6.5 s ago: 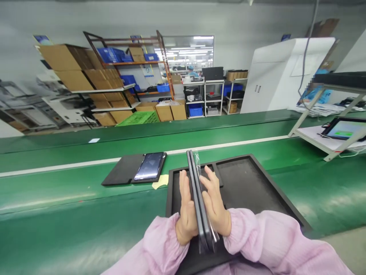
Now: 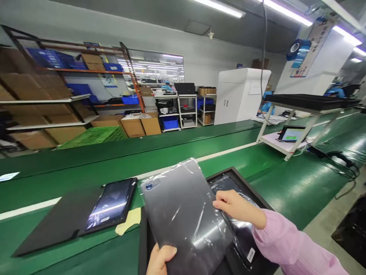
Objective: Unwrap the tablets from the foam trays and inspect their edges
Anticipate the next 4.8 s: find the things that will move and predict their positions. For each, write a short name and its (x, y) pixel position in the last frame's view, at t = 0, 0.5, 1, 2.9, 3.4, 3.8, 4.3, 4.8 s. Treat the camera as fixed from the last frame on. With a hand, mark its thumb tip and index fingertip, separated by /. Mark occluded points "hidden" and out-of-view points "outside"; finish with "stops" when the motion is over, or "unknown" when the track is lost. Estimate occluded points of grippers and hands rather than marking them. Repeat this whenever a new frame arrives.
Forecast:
grey tablet: (184, 220) (186, 219) (189, 218) (233, 190) (243, 187) (250, 184) (259, 181) (259, 181)
grey tablet: (243, 229) (243, 229) (243, 229) (300, 223) (295, 218) (292, 215) (289, 212) (289, 212)
black foam tray: (220, 229) (220, 229) (220, 229) (269, 210) (271, 204) (271, 200) (272, 195) (272, 195)
clear plastic film: (184, 218) (186, 218) (189, 218) (233, 190) (243, 187) (250, 184) (259, 181) (259, 181)

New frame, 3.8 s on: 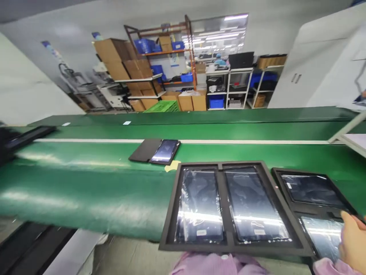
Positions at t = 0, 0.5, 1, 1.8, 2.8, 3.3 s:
grey tablet: (285, 185) (306, 188) stops
black foam tray: (311, 214) (321, 212) stops
clear plastic film: (285, 185) (306, 188) stops
clear plastic film: (200, 205) (200, 205) (200, 205) (200, 205) (196, 196) (194, 193)

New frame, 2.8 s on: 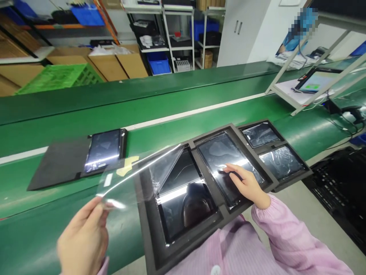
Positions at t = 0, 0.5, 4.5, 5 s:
clear plastic film: (176, 192) (171, 192) (169, 178) (169, 178)
clear plastic film: (229, 164) (229, 164) (241, 185) (224, 168)
right hand: (231, 173)/(224, 166) (190, 165)/(194, 156) (255, 171)/(249, 177) (231, 149)/(239, 149)

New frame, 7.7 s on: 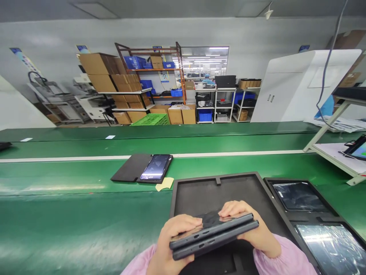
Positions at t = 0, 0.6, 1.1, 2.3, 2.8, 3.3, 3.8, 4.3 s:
grey tablet: (216, 240) (210, 237) (220, 215) hidden hidden (199, 189) (205, 203) (207, 212)
grey tablet: (212, 230) (207, 228) (211, 215) hidden hidden (193, 188) (201, 207) (203, 218)
clear plastic film: (210, 223) (207, 219) (208, 215) hidden hidden hidden hidden hidden
left hand: (191, 254)/(194, 227) (184, 249)/(187, 222) (195, 181)/(198, 181) unknown
right hand: (237, 238)/(231, 217) (226, 232)/(220, 208) (217, 220)/(208, 202) unknown

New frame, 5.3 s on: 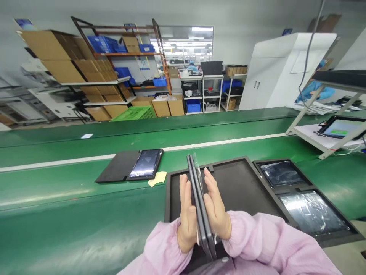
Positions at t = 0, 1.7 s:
grey tablet: (205, 206) (210, 197)
grey tablet: (197, 207) (204, 197)
right hand: (207, 197)/(203, 178) (208, 163)/(201, 149)

